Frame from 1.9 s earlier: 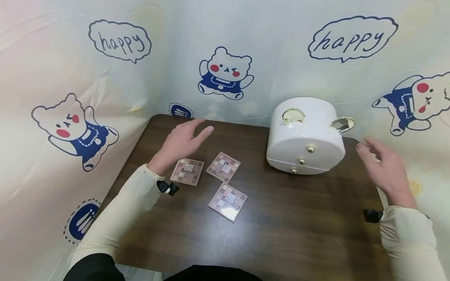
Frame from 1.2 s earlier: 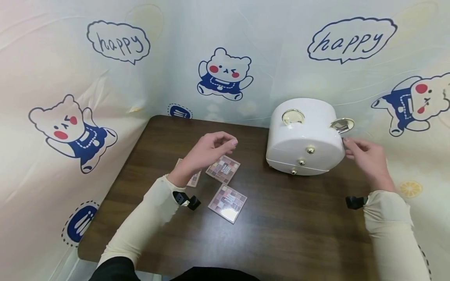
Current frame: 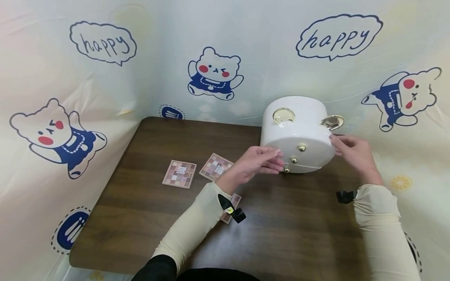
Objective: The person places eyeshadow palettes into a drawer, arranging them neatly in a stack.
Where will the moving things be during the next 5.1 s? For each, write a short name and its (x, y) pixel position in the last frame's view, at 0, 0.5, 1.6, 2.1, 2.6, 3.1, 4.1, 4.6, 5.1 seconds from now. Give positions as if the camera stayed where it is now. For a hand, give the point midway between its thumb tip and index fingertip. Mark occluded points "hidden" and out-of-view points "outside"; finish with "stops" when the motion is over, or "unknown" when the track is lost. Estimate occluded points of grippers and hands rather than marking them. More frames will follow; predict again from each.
white drawer with gold knob: (300, 144) (300, 144) (300, 144) (300, 145) (301, 146) (301, 148) (300, 158) (300, 162) (301, 163)
left hand: (276, 155) (283, 151) (295, 147) (297, 146) (297, 149) (298, 155) (298, 173) (298, 181) (298, 184)

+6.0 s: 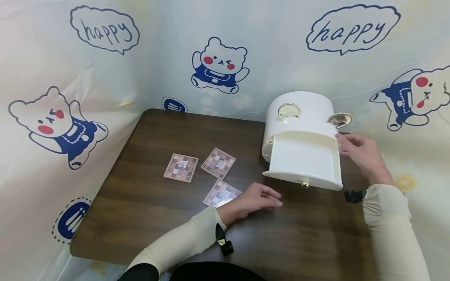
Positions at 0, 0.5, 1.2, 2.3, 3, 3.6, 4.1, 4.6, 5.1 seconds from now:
pink square eyeshadow palette: (223, 197) (223, 197) (225, 199) (225, 200) (226, 197) (226, 180) (230, 161) (246, 148) (268, 145)
left hand: (275, 202) (237, 192) (213, 196) (209, 200) (211, 196) (210, 180) (213, 162) (227, 148) (248, 143)

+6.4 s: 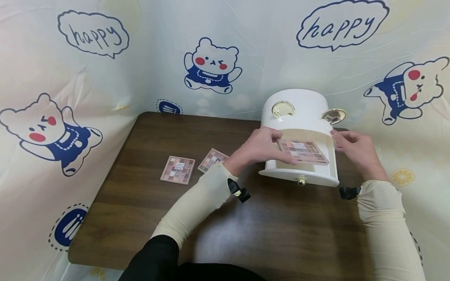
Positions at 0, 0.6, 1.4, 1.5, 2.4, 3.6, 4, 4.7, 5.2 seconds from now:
left hand: (282, 154) (288, 150) (288, 143) (286, 141) (249, 132) (220, 149) (214, 156) (208, 165) (205, 170)

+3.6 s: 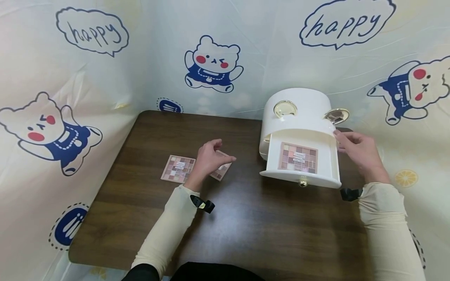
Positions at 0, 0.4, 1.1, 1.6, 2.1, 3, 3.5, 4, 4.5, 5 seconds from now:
pink square eyeshadow palette: (219, 166) (219, 166) (219, 163) (217, 163) (218, 163) (217, 160) (217, 157) (218, 153) (221, 150) (227, 151)
left hand: (221, 149) (214, 155) (209, 165) (206, 170) (207, 171) (205, 166) (203, 162) (205, 158) (207, 156) (212, 154)

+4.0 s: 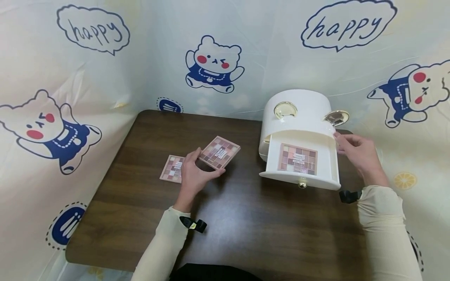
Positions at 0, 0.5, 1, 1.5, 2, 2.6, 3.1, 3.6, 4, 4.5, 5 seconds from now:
pink square eyeshadow palette: (219, 153) (224, 150) (230, 150) (238, 148) (246, 149) (260, 149) (275, 152) (287, 152) (294, 154) (300, 157) (301, 159)
left hand: (204, 159) (207, 156) (212, 154) (218, 154) (225, 153) (238, 153) (252, 154) (263, 151) (271, 150) (279, 152) (282, 153)

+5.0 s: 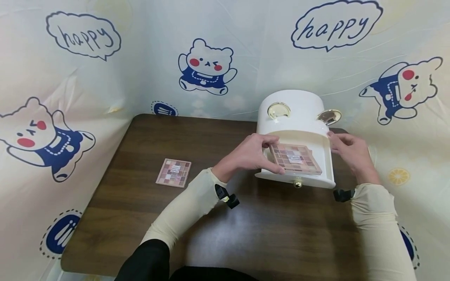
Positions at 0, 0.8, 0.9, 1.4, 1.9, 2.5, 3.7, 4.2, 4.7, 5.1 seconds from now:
left hand: (276, 154) (280, 152) (280, 152) (280, 155) (278, 150) (271, 142) (209, 141) (187, 148) (174, 159) (167, 170)

